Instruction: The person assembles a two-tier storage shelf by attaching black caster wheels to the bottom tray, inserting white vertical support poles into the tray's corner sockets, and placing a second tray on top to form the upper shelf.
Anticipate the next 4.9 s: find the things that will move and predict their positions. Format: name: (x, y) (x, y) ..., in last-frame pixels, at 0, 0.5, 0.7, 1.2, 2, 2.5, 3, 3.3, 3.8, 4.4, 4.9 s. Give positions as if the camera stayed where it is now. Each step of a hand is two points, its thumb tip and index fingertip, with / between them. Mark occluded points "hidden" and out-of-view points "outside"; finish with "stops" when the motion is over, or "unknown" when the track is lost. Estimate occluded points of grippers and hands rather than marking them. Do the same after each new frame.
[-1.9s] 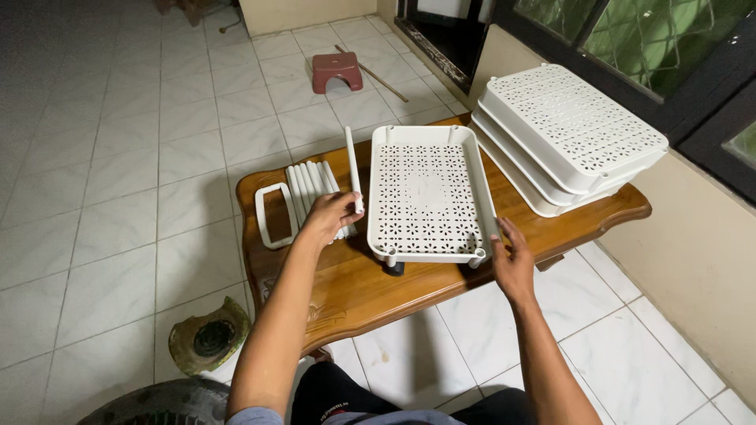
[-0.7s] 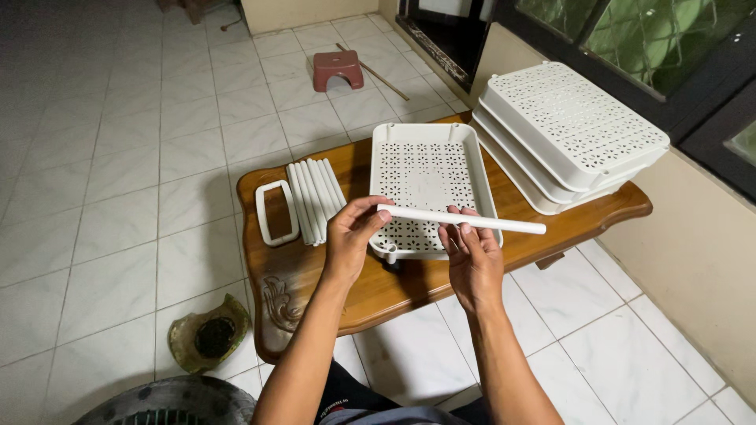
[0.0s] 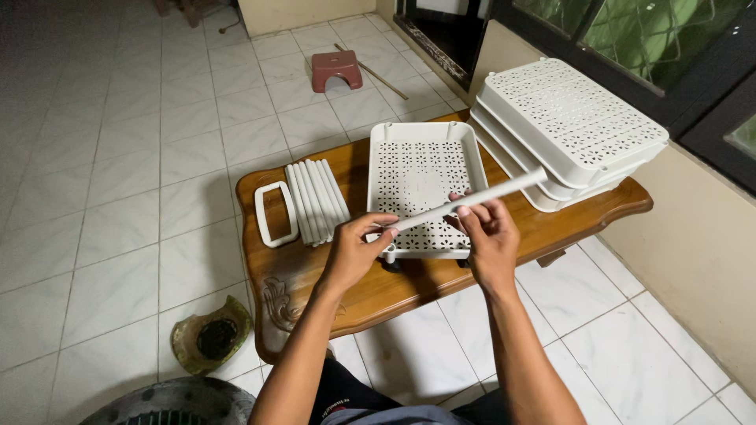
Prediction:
white support pole: (463, 203) (398, 201) (394, 204) (394, 206) (393, 210) (408, 204) stops
left hand: (395, 233)/(397, 218) (392, 242)/(392, 232) (390, 246)/(389, 235) (391, 247)/(392, 237) (388, 250)/(387, 240) (401, 248)/(400, 235) (333, 231)/(329, 225) (339, 225)/(327, 225) (356, 217)/(343, 217) (352, 224)/(353, 224) (354, 215)/(345, 219)
right hand: (463, 209)/(467, 196) (399, 212)/(396, 196) (396, 216)/(393, 202) (396, 219)/(392, 203) (397, 224)/(394, 205) (408, 237)/(407, 221) (433, 239)/(432, 229) (434, 241)/(431, 228) (436, 260)/(436, 246) (438, 263)/(438, 250) (441, 262)/(442, 248)

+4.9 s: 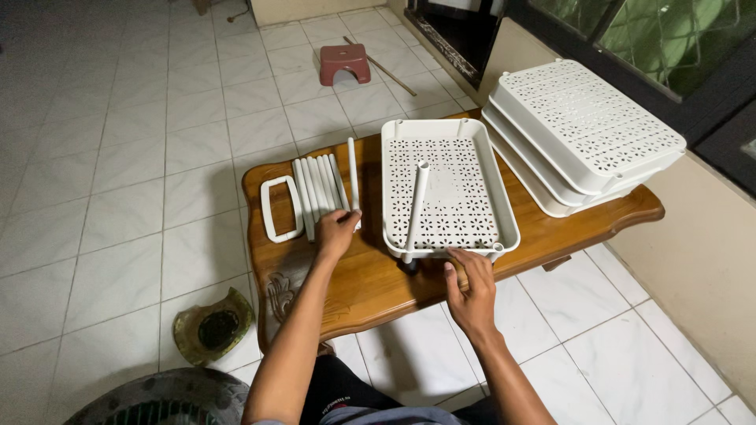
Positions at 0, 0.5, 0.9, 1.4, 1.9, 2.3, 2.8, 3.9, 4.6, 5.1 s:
white support pole: (354, 182) (357, 224) (376, 255) (467, 252) (516, 243) (532, 209) (519, 212) (518, 210) (561, 150) (561, 150)
left hand: (360, 211)/(350, 215) (358, 281)/(365, 274) (375, 312)/(378, 304) (439, 304)/(441, 294) (470, 282)/(477, 280) (491, 254)/(495, 242) (494, 246)/(500, 237) (484, 265)/(489, 241) (387, 216)/(374, 201) (422, 248)/(405, 231)
right hand: (449, 265)/(450, 251) (389, 271)/(388, 251) (384, 277)/(378, 261) (467, 268)/(460, 253) (514, 253)/(506, 235) (522, 230)/(522, 212) (519, 228)/(523, 205) (528, 242)/(541, 224) (457, 257)/(484, 260) (481, 240)/(509, 237)

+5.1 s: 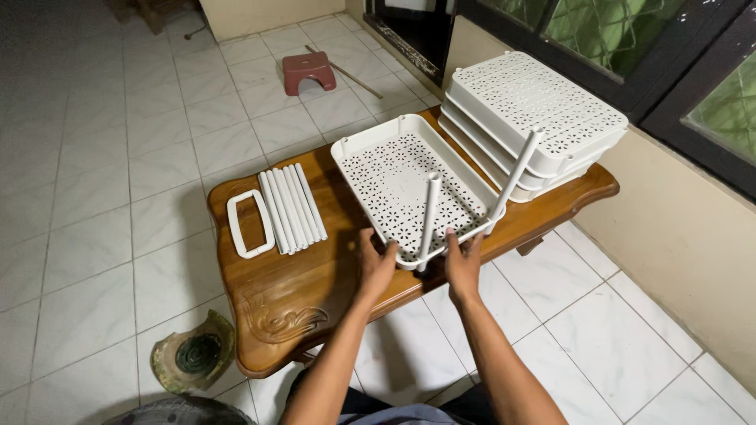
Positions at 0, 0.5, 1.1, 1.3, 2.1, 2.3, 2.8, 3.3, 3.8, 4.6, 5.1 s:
white perforated tray with caster wheels: (416, 189) (401, 193) (404, 195) (408, 195) (400, 201) (400, 204) (402, 202) (397, 193) (395, 189) (396, 182) (399, 180)
left hand: (395, 245)/(377, 230) (358, 224)/(329, 220) (328, 204)/(313, 196) (330, 211)/(316, 206) (367, 269)/(351, 284) (335, 246)/(330, 239) (326, 239)/(330, 223) (353, 241)/(357, 233) (389, 256)/(396, 242) (408, 250)/(410, 236) (315, 235)/(309, 228)
right hand: (449, 230)/(476, 224) (475, 205)/(473, 206) (482, 262)/(484, 265) (477, 253)/(484, 254) (492, 193)/(490, 195) (475, 214)/(492, 210) (414, 247)/(448, 230) (450, 220)/(455, 201) (454, 209)/(459, 199) (468, 206)/(467, 191) (423, 260)/(430, 249)

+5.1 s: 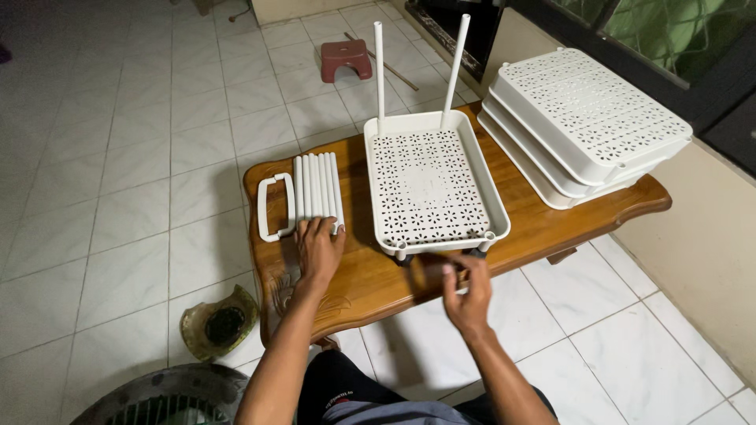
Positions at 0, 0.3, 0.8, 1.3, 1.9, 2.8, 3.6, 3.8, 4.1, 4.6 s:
white support pole: (337, 190) (337, 190) (337, 190) (343, 192) (355, 186) (420, 197) (454, 198) (456, 195) (465, 187) (496, 196)
left hand: (341, 228)/(335, 220) (342, 230)/(331, 221) (355, 235)/(341, 228) (354, 235)/(342, 233) (358, 222)/(349, 234) (390, 255)/(397, 255) (428, 256)/(437, 252) (432, 252)/(436, 238) (450, 241)/(449, 229) (478, 233)/(487, 218)
right hand: (447, 266)/(457, 256) (397, 285)/(403, 280) (401, 279)/(405, 276) (401, 280)/(404, 276) (400, 280)/(405, 278) (426, 198)/(418, 189) (453, 209)/(447, 194) (453, 211)/(449, 195) (462, 208)/(459, 186) (498, 213)/(496, 193)

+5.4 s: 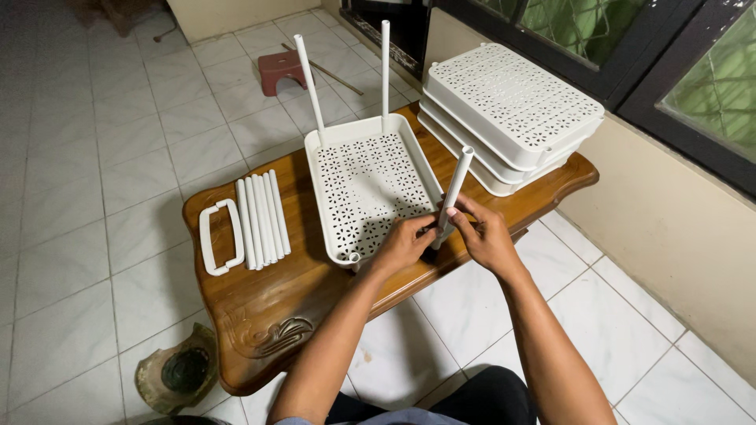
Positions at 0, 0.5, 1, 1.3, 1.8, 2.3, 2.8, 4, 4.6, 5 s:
white support pole: hidden hidden hidden hidden (278, 208) (278, 208) (281, 207) (313, 198) (355, 181) (355, 200)
left hand: (437, 231)/(443, 220) (438, 234)/(445, 221) (433, 234)/(445, 224) (435, 232)/(445, 219) (302, 247)/(297, 237) (290, 251)/(279, 242) (309, 238)/(291, 235) (313, 255)/(320, 252) (361, 244)/(359, 228) (362, 245)/(358, 239)
right hand: (450, 212)/(447, 195) (450, 212)/(452, 192) (451, 212)/(456, 194) (451, 213)/(455, 195) (366, 296)/(370, 289) (332, 291)/(334, 287) (333, 292)/(336, 287) (347, 226)/(342, 219) (362, 188)/(353, 178) (361, 200)/(351, 187)

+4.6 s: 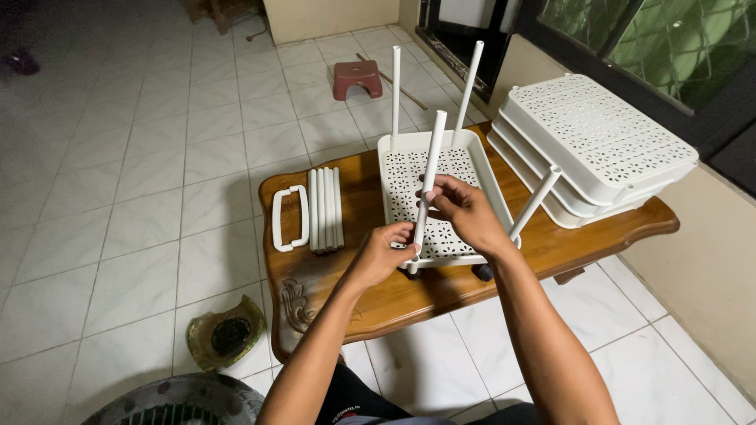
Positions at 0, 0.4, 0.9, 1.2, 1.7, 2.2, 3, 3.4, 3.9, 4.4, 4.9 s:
white perforated tray with caster wheels: (444, 197) (444, 197) (444, 197) (444, 197) (444, 197) (444, 197) (447, 202) (430, 208) stops
white support pole: (429, 185) (428, 203) (425, 212) (423, 215) (426, 213) (426, 216) (542, 217) stops
left hand: (419, 248)/(418, 233) (419, 249)/(415, 243) (414, 256)/(413, 249) (412, 256)/(414, 249) (414, 263)/(416, 249) (413, 265)/(413, 253) (391, 250)/(397, 243) (440, 274)/(442, 266) (377, 231)/(381, 216) (389, 243)/(393, 236) (408, 260)/(411, 252)
right hand: (432, 194)/(424, 184) (430, 204)/(421, 191) (424, 218)/(416, 210) (423, 224)/(416, 205) (423, 229)/(420, 205) (420, 229)/(423, 206) (471, 260)/(499, 258) (507, 234)/(520, 221) (510, 260)/(520, 263) (512, 260)/(520, 251) (530, 238)/(532, 232)

